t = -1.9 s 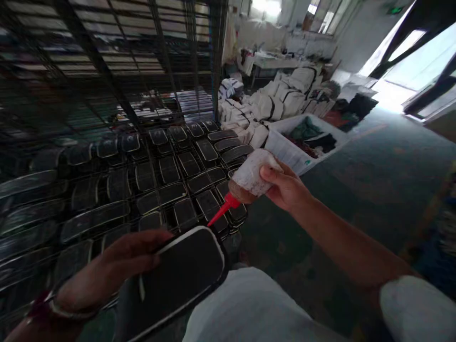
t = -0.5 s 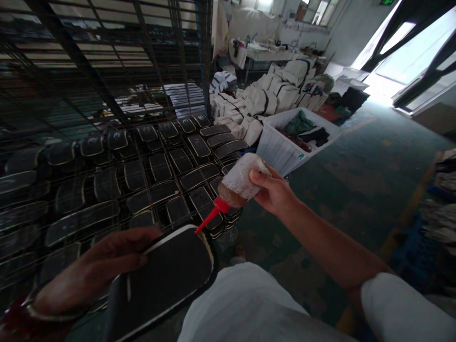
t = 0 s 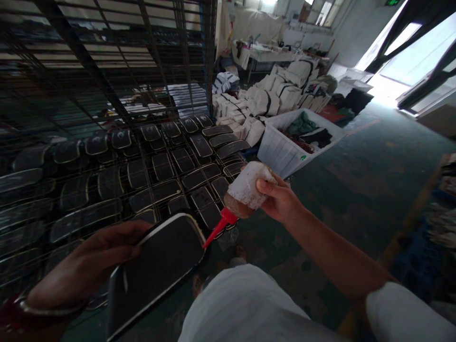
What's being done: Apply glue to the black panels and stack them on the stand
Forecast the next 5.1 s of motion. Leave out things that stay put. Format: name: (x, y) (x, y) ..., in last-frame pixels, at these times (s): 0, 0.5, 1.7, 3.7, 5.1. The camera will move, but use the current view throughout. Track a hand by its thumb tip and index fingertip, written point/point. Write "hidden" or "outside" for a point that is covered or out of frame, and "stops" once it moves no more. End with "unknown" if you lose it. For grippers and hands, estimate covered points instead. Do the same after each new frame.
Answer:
glue bottle with red nozzle: (246, 192) (247, 177) (253, 181) (233, 202) (196, 222)
black panel with white mark: (157, 272) (163, 256) (172, 262) (144, 229) (170, 203)
left hand: (147, 251)/(155, 235) (157, 240)/(157, 220) (166, 247)/(163, 229) (117, 240)/(104, 236) (177, 212)/(179, 213)
right hand: (256, 183)/(251, 175) (256, 168)/(257, 169) (263, 173)/(263, 172) (243, 200)/(245, 183) (205, 208)/(198, 207)

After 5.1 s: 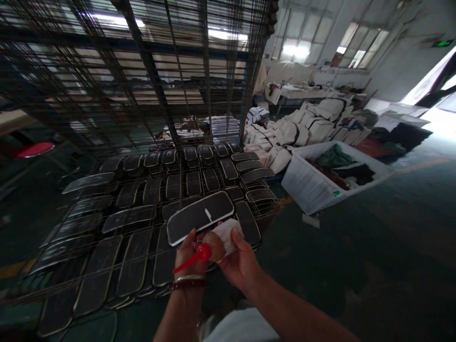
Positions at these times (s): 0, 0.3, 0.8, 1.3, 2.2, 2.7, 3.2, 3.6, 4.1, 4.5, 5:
glue bottle with red nozzle: (221, 240) (227, 236) (235, 241) (276, 195) (268, 197) (266, 200) (262, 210) (255, 229) (248, 256) (244, 271) (239, 220)
black panel with white mark: (200, 217) (195, 230) (201, 247) (195, 262) (192, 259) (192, 254) (192, 257) (192, 260) (188, 263) (180, 257) (194, 247)
left hand: (205, 227)/(206, 228) (211, 264)/(209, 253) (194, 251)/(197, 235) (179, 265)/(189, 247) (174, 261)/(183, 244) (181, 260)/(186, 245) (183, 262)/(187, 245) (183, 262)/(187, 246) (182, 262)/(187, 244) (177, 255)/(180, 240) (189, 252)/(191, 236)
right hand: (231, 229)/(224, 226) (237, 223)/(230, 222) (239, 227)/(231, 227) (286, 191)/(283, 180) (275, 193)/(276, 183) (274, 194)/(276, 194) (270, 205)/(272, 203) (262, 223)/(266, 213) (255, 259)/(258, 231) (253, 279)/(255, 238) (245, 215)/(246, 213)

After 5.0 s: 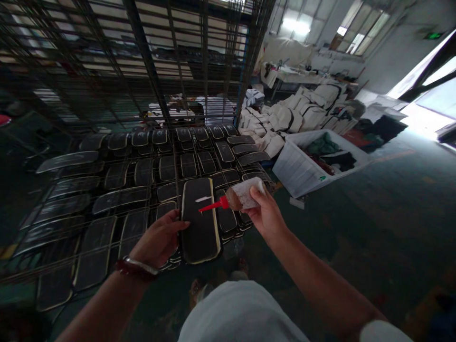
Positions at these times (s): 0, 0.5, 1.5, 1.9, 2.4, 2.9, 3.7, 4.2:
glue bottle with red nozzle: (243, 195) (235, 207) (310, 206) (333, 201) (333, 201) (326, 194) (294, 179) (283, 173)
black panel with white mark: (199, 219) (200, 222) (238, 193) (264, 170) (264, 168) stops
left hand: (193, 225)/(194, 211) (195, 225)/(199, 208) (235, 199)/(234, 186) (266, 167)/(263, 169) unknown
right hand: (251, 189)/(249, 189) (239, 208)/(242, 188) (317, 204)/(310, 200) (339, 199)/(332, 197) (339, 199)/(334, 198) (330, 191)/(324, 191) (298, 177)/(293, 177) (288, 171)/(283, 171)

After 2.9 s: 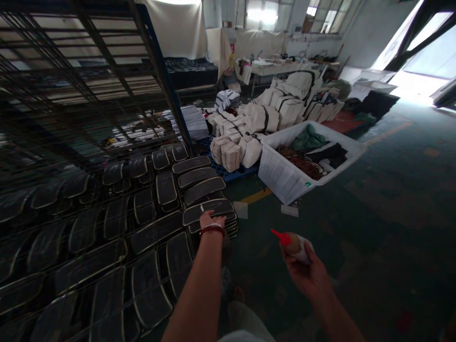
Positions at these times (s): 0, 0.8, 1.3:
glue bottle with red nozzle: (296, 247) (255, 221) (243, 211)
left hand: (212, 202)/(214, 203) (206, 242)/(202, 234) (181, 266)/(177, 259)
right hand: (300, 243)/(295, 239) (259, 217)/(254, 216) (248, 208)/(242, 206)

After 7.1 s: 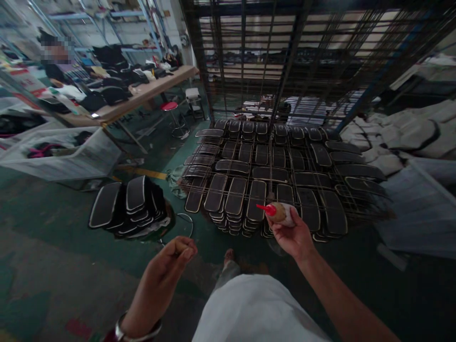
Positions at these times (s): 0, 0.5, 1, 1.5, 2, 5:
glue bottle with red nozzle: (281, 214) (280, 218) (293, 219) (255, 205) (230, 201) (233, 208)
left hand: (192, 249)/(188, 265) (164, 260)/(160, 291) (177, 248)/(168, 265) (96, 215)/(94, 230) (68, 214)/(66, 230) unknown
right hand: (287, 208)/(278, 205) (286, 213)/(277, 209) (300, 216)/(292, 211) (259, 202)/(257, 197) (232, 197)/(233, 194) (236, 206)/(238, 202)

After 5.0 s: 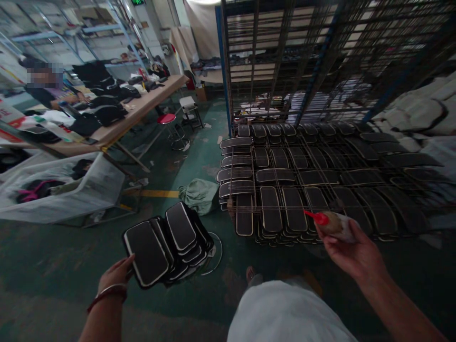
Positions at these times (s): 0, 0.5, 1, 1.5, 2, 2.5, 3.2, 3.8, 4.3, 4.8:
glue bottle with red nozzle: (334, 225) (358, 207) outside outside outside outside outside (445, 187) (424, 206) (421, 198)
black panel with white edging: hidden hidden hidden (420, 220) (409, 223) (389, 216) (377, 211) (369, 213) (345, 202) hidden
right hand: (345, 223)/(335, 216) (376, 198)/(360, 200) outside outside outside outside outside outside/(452, 173) (450, 203)/(421, 188) (447, 196)/(420, 180)

